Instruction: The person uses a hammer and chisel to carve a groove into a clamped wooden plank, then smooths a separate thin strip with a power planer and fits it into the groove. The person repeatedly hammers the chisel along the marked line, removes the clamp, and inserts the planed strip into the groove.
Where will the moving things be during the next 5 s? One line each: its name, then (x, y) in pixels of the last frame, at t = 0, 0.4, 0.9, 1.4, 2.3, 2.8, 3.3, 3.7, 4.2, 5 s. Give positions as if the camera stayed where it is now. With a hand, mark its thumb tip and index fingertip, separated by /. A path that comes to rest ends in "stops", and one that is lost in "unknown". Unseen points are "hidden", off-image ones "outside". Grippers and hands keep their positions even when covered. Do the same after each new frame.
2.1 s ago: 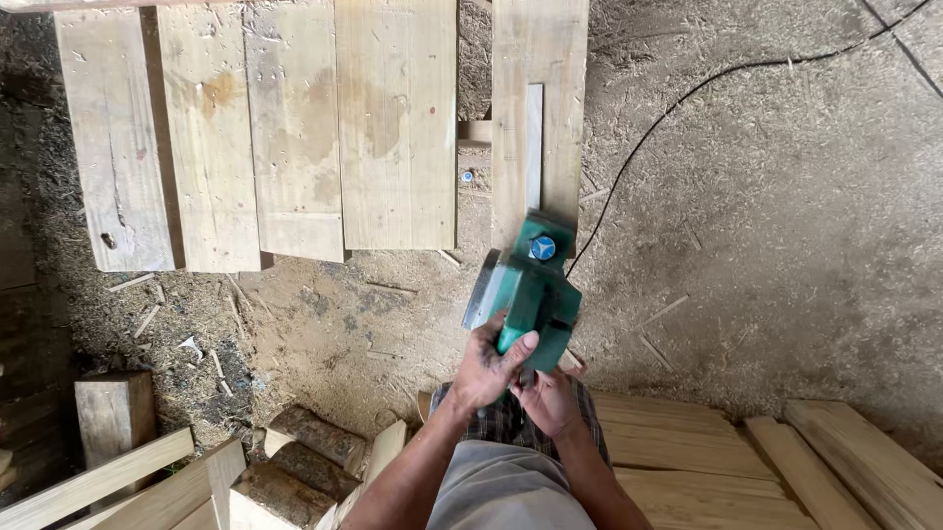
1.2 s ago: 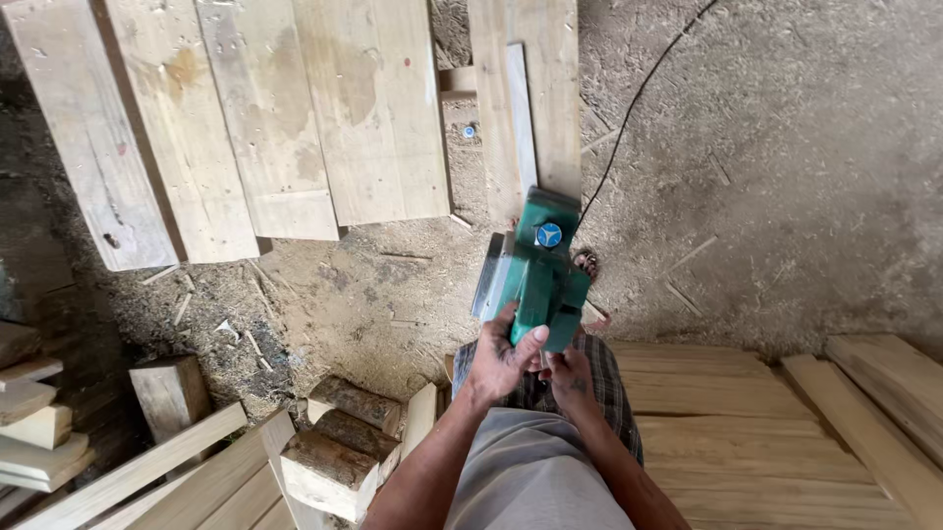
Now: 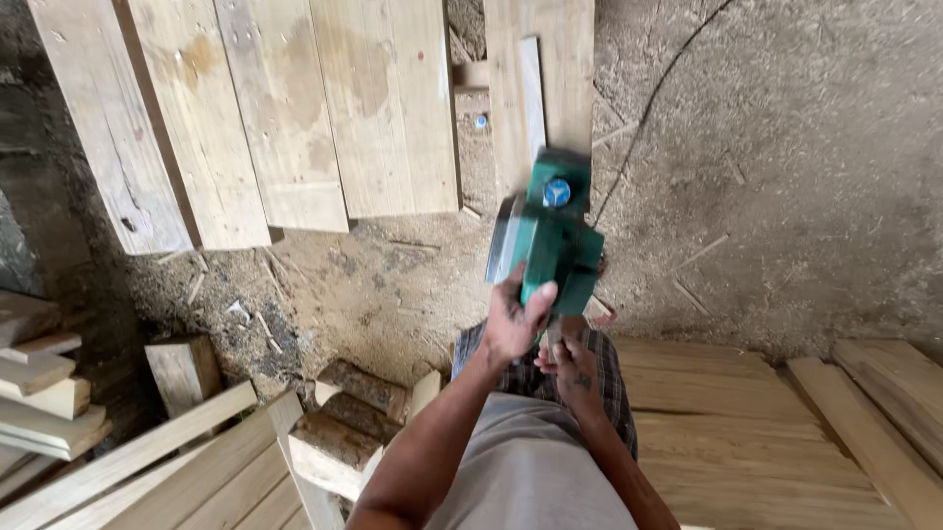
green electric hand planer: (548, 243) (547, 68) (551, 268) (531, 76) (535, 46) outside (524, 2) stops
thin wooden strip: (536, 135) (546, 226) (548, 158) (549, 237) (553, 221) (869, 138) outside (837, 43) outside (836, 167)
left hand: (555, 291)/(553, 277) (554, 63)/(555, 81) (554, 317)/(554, 302) (537, 82)/(540, 94) (548, 46)/(544, 75) outside outside unknown
right hand: (559, 349)/(549, 347) (560, 350)/(549, 350) (568, 344)/(561, 355) (565, 343)/(552, 343) (575, 354)/(564, 358) (686, 355)/(666, 332) (689, 300)/(665, 294) (767, 242)/(769, 230) (894, 288)/outside (894, 313)/(871, 288)

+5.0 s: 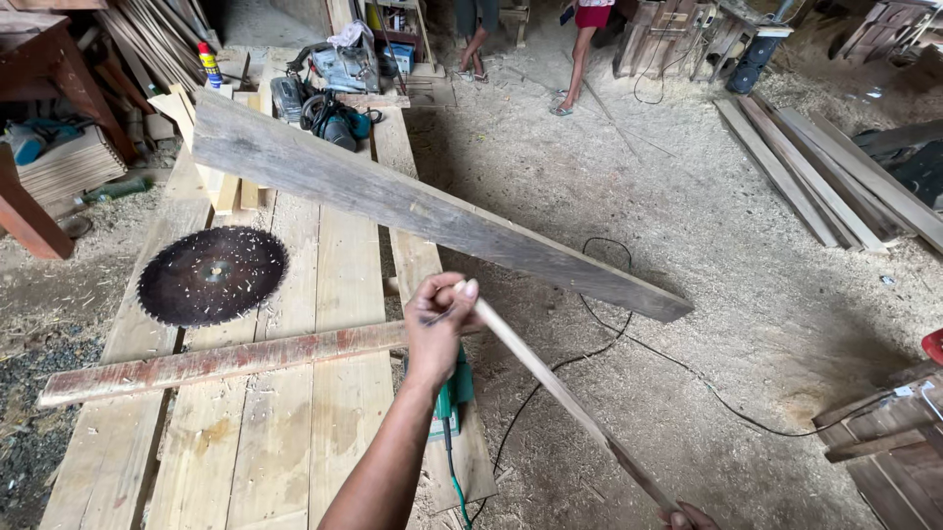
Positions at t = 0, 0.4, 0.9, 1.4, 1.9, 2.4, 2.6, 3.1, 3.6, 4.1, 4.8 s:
thin wooden strip: (567, 400) (572, 430) (584, 457) (638, 428) (714, 385) (755, 378) (761, 378) (761, 362) (697, 357) (641, 343) (610, 346)
left hand: (472, 293)/(466, 282) (450, 350)/(459, 354) (457, 396)/(470, 397) (490, 370)/(491, 361) (592, 337)/(585, 324) (640, 332)/(629, 316) (628, 339)/(630, 339) (639, 323)/(636, 320) (559, 322)/(555, 313) (510, 323)/(497, 303) (468, 326)/(468, 326)
right hand: (666, 497)/(659, 497) (681, 485)/(672, 487) (720, 492)/(709, 489) (759, 454)/(793, 453) (809, 407)/(830, 406) (848, 411)/(861, 396) (861, 409)/(878, 390) (859, 387)/(855, 386) (813, 391)/(813, 384) (764, 371)/(767, 352) (732, 347)/(731, 350)

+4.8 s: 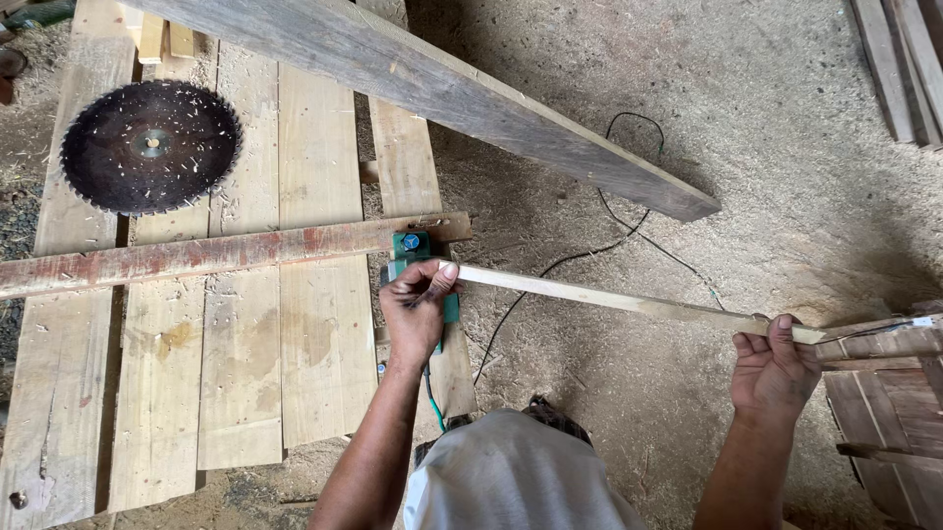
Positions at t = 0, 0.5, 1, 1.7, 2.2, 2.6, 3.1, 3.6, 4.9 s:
green electric hand planer: (417, 262) (417, 262) (417, 280) (265, 443) (346, 453) (404, 442) (424, 420) (478, 330) (441, 401)
thin wooden strip: (631, 303) (672, 351) (659, 341) (541, 367) (506, 355) (496, 329) (493, 331) (513, 298) (487, 331)
left hand: (453, 266)/(453, 264) (489, 338)/(487, 355) (437, 288)/(420, 275) (274, 434)/(258, 423) (350, 496)/(346, 479) (403, 480)/(402, 468) (421, 454)/(420, 457) (485, 340)/(483, 344) (439, 428)/(427, 418)
right hand: (785, 313)/(783, 315) (831, 344)/(875, 356) (781, 326)/(814, 333) (613, 328)/(639, 314) (552, 300)/(573, 282) (520, 289)/(536, 269) (518, 290)/(524, 279) (519, 284)/(521, 280) (517, 279)/(519, 269)

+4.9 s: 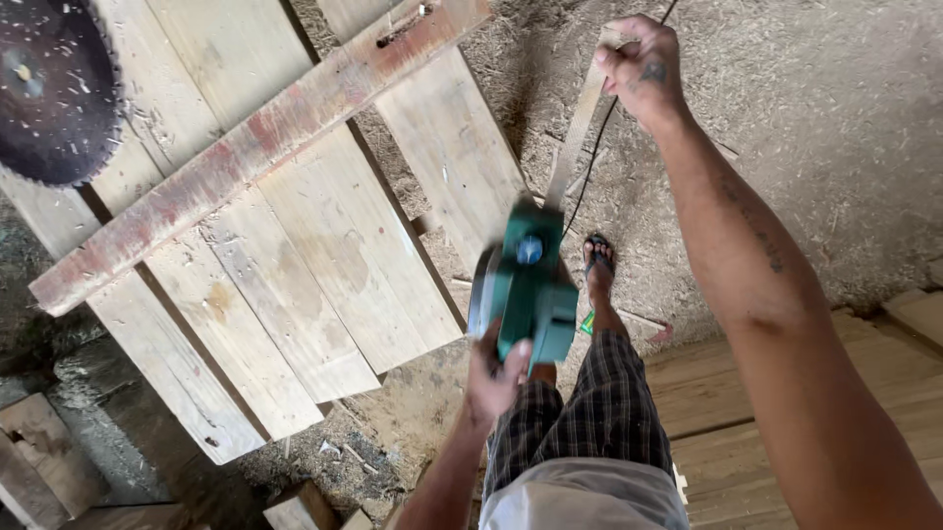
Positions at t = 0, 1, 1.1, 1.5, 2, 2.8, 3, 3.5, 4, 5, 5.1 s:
green electric hand planer: (523, 291) (443, 384) (459, 377) (515, 353) (512, 299) (495, 334) (507, 299) (515, 157) (424, 150) (396, 283) (396, 283)
thin wooden strip: (570, 155) (609, 164) (602, 168) (580, 157) (567, 150) (560, 148) (568, 140) (700, 101) outside outside outside
left hand: (527, 339)/(511, 313) (432, 431)/(454, 422) (453, 431)/(472, 414) (525, 418)/(521, 388) (523, 357)/(521, 335) (496, 394)/(497, 365) (511, 355)/(509, 326) (514, 174)/(512, 196) (418, 129)/(414, 138) (658, 454)/(644, 366) (648, 481)/(638, 417)
right hand: (604, 40)/(605, 15) outside (692, 1)/(666, 8) (665, 30)/(630, 36) (628, 35)/(607, 35) (620, 16)/(605, 24) (623, 13)/(608, 22) (837, 14)/(824, 16) outside outside outside

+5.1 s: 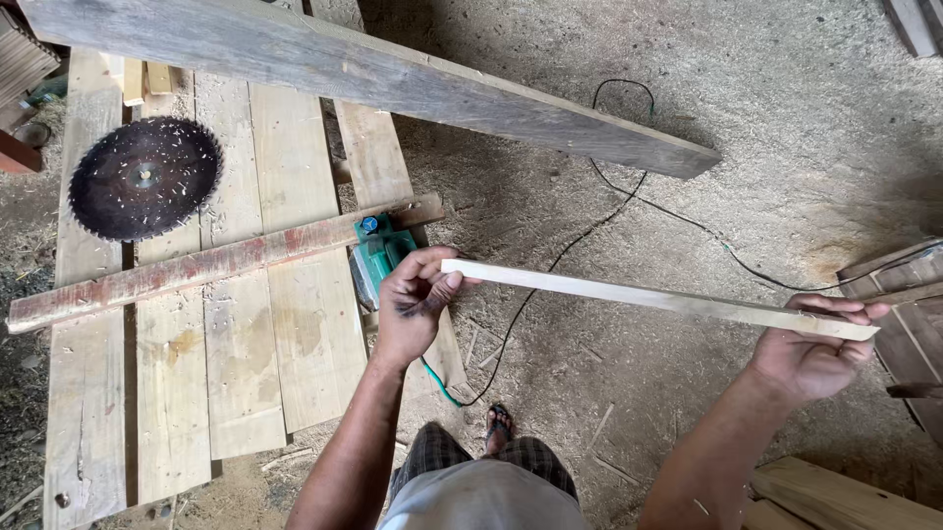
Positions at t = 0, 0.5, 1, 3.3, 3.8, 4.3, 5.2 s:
green electric hand planer: (383, 258) (383, 258) (380, 251) hidden hidden hidden (376, 408)
thin wooden strip: (651, 297) (622, 299) (559, 323) (467, 308) (483, 308) (499, 302) (489, 288)
left hand: (456, 277)/(455, 256) (430, 291)/(425, 283) (397, 255)/(371, 249) unknown
right hand: (872, 325)/(874, 319) (853, 319)/(830, 298) (671, 260)/(663, 256) (508, 214)/(503, 225) (533, 234)/(524, 243) (561, 237)/(552, 243) (531, 209)/(524, 216)

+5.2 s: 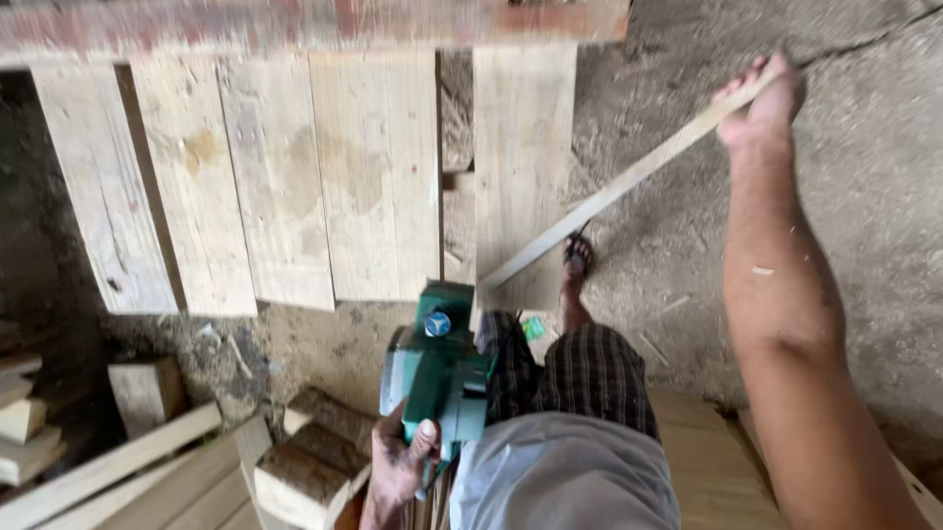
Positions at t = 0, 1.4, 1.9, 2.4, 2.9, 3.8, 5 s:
green electric hand planer: (436, 371) (571, 189) (475, 318) (477, 337) (512, 290) (488, 321) (521, 122)
thin wooden strip: (631, 177) (631, 153) (610, 186) (602, 183) (603, 190) (613, 178) outside
left hand: (435, 427)/(438, 414) (585, 233)/(577, 222) (472, 375)/(472, 350) (472, 397)/(475, 380) (516, 348)/(513, 331) (477, 368)/(483, 352) (655, 178)/(661, 190)
right hand: (784, 58)/(762, 72) (726, 32)/(706, 58) (752, 57)/(726, 72) (729, 63)/(699, 86) (712, 73)/(687, 96) (725, 59)/(698, 81) outside

